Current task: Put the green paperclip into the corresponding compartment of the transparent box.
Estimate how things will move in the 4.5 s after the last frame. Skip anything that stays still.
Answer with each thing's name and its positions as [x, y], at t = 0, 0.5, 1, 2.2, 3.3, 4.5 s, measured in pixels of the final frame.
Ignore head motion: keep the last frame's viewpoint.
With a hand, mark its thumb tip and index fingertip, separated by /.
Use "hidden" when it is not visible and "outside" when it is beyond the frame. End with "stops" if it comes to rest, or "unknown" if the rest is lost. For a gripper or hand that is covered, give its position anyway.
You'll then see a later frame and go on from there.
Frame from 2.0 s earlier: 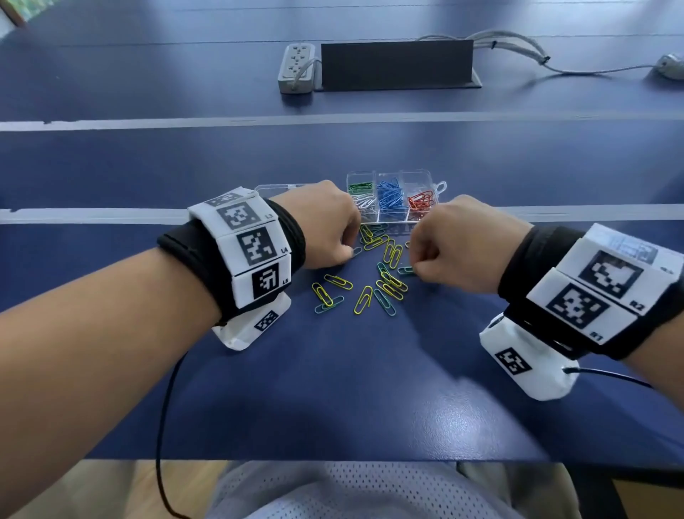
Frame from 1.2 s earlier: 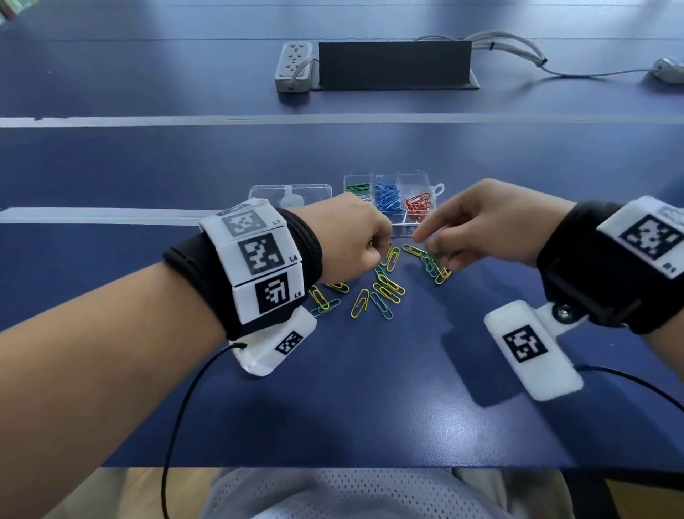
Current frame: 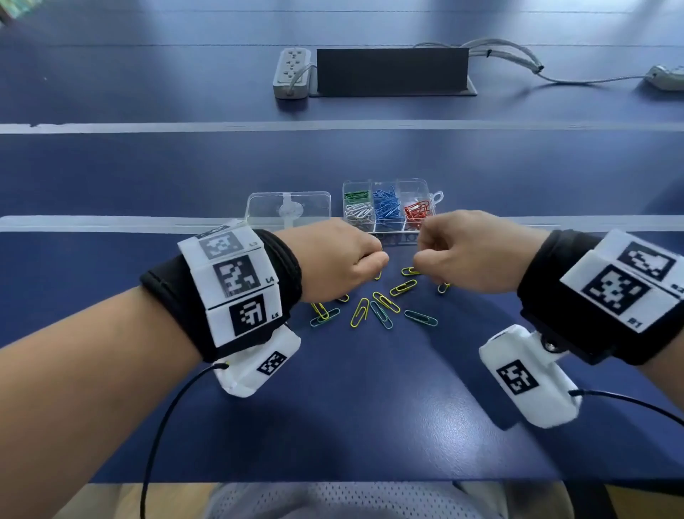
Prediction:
left hand: [381, 251]/[354, 270] [343, 263]/[340, 280] [333, 310]/[330, 302] [315, 214]/[308, 225] [349, 176]/[386, 161] [334, 193]/[354, 186]
right hand: [414, 256]/[423, 267] [402, 324]/[396, 315] [370, 303]/[378, 305] [349, 169]/[332, 169] [415, 169]/[382, 169] [384, 189]/[373, 194]

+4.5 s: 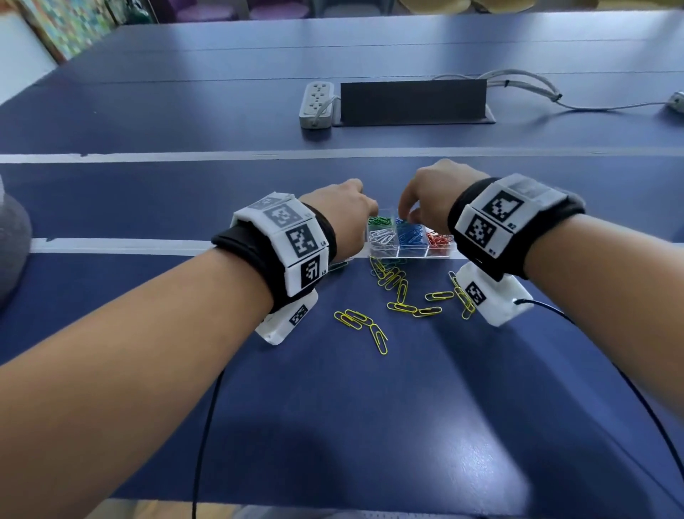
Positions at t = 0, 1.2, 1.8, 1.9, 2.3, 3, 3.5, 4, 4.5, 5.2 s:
green paperclip: hidden hidden [263, 329] [263, 329] [263, 329] [241, 339] hidden hidden hidden hidden
red paperclip: hidden [294, 287] [294, 287] [294, 287] [294, 287] [302, 312] [301, 307] hidden hidden hidden
left hand: [358, 220]/[377, 212] [321, 258]/[331, 252] [327, 255]/[337, 256] [324, 252]/[337, 255] [266, 285]/[274, 291] [273, 331]/[269, 331] [270, 313]/[259, 319] [340, 224]/[359, 230] [373, 199]/[394, 189] [365, 199]/[384, 171]
right hand: [407, 216]/[396, 220] [404, 249]/[402, 255] [398, 266]/[402, 266] [396, 269]/[404, 268] [337, 264]/[329, 273] [292, 292]/[287, 282] [299, 296]/[303, 290] [425, 211]/[437, 218] [398, 196]/[390, 192] [405, 196]/[369, 198]

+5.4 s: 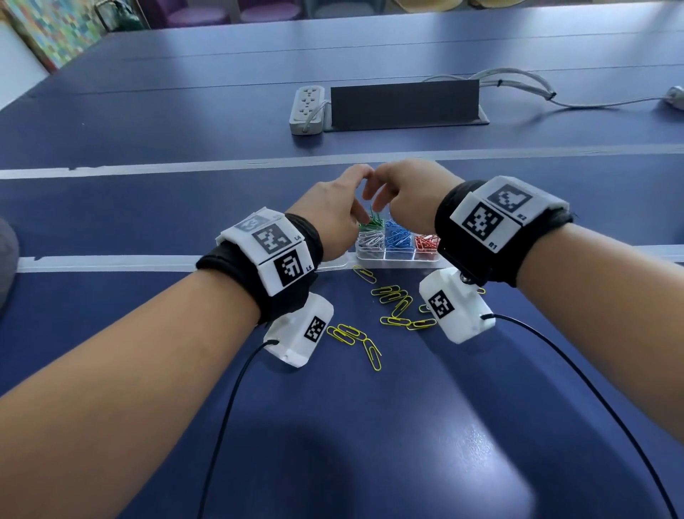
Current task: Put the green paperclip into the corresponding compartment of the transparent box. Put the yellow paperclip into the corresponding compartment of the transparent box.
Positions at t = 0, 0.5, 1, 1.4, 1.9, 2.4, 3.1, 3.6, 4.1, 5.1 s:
yellow paperclip: [353, 331] [353, 331] [353, 331] [353, 331] [353, 331] [353, 331] [353, 310] hidden hidden hidden
left hand: [348, 213]/[377, 177] [314, 272]/[323, 262] [272, 317]/[287, 301] [267, 305]/[293, 305] [339, 324]/[343, 315] [338, 322]/[338, 328] [364, 308]/[351, 298] [358, 308]/[359, 313] [357, 313]/[388, 300] [432, 212]/[427, 203]
right hand: [399, 196]/[362, 198] [388, 205]/[351, 208] [481, 282]/[453, 281] [479, 278]/[446, 279] [447, 307]/[453, 294] [432, 310]/[421, 305] [414, 322]/[400, 322] [434, 199]/[408, 203] [433, 196]/[402, 193] [449, 298]/[441, 292]

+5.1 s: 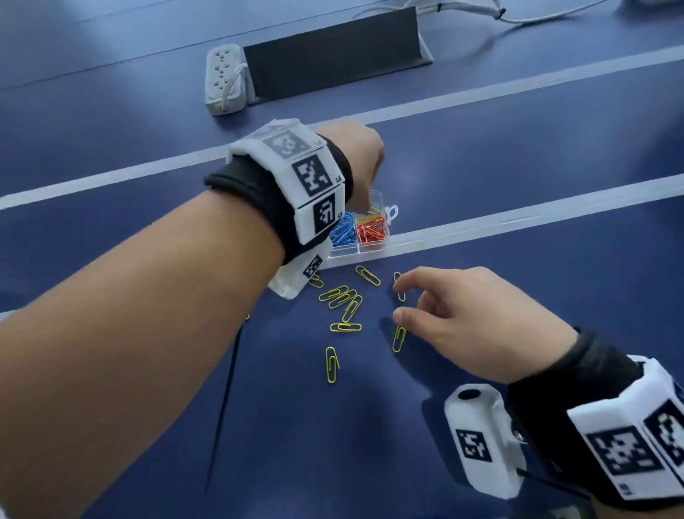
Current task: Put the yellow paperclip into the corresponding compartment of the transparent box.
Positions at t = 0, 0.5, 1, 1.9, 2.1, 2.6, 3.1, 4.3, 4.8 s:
left hand: [370, 199]/[364, 189] [389, 195]/[393, 192] [350, 222]/[353, 224] [235, 316]/[248, 319] [235, 317]/[246, 323] [261, 315]/[258, 323] [243, 321]/[247, 323] [312, 342]/[337, 332] [311, 338]/[328, 340]
right hand: [392, 302]/[388, 291] [395, 303]/[390, 292] [423, 201]/[413, 195] [384, 277]/[388, 270] [385, 285]/[376, 280] [390, 334]/[365, 344] [398, 333]/[378, 337] [358, 244]/[333, 249] [366, 176]/[340, 186]

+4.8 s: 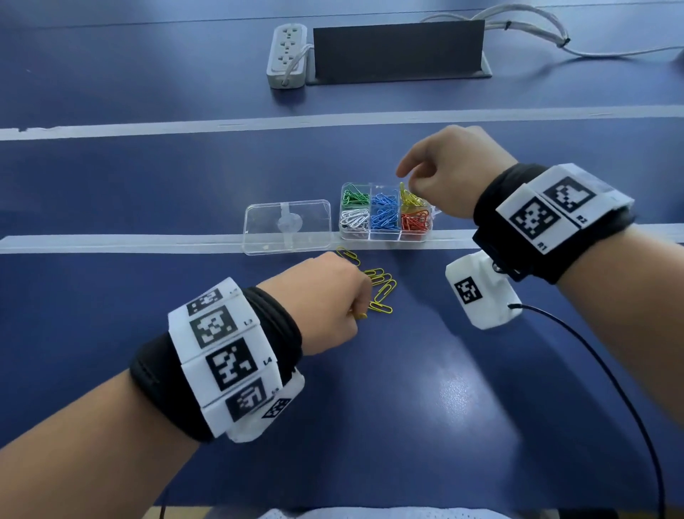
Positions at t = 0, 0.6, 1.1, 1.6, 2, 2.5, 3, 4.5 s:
left hand: [346, 309]/[360, 315] [421, 176]/[429, 174] [418, 167]/[440, 168] [386, 194]/[393, 194] [394, 182]/[392, 191] [386, 184]/[397, 188] [392, 184]/[391, 188] [373, 235]/[373, 233]
right hand: [423, 167]/[394, 173] [468, 201]/[439, 187] [464, 214]/[436, 197] [462, 217]/[436, 197] [457, 219]/[436, 198] [454, 224]/[434, 199] [454, 220]/[440, 199] [382, 277]/[371, 279]

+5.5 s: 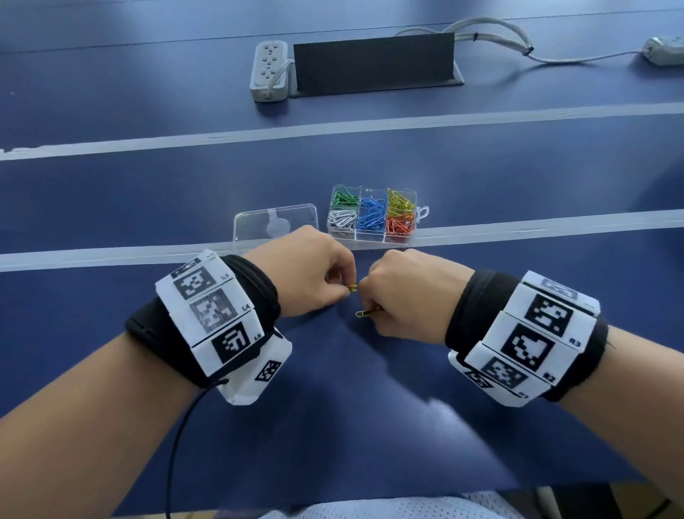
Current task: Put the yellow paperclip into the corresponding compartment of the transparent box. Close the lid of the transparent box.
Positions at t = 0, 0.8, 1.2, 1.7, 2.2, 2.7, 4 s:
transparent box lid: [276, 224] [276, 224] [276, 224] [276, 224] [276, 224] [276, 224] [367, 210]
left hand: [346, 285]/[352, 289] [395, 189]/[402, 169] [359, 243]/[355, 181] [361, 243]/[353, 184] [350, 247]/[340, 166] [286, 248]/[287, 177] [354, 241]/[346, 187]
right hand: [373, 309]/[373, 305] [422, 185]/[410, 191] [404, 181]/[379, 180] [416, 182]/[382, 184] [425, 165]/[401, 176] [373, 205]/[365, 180] [396, 237]/[384, 183]

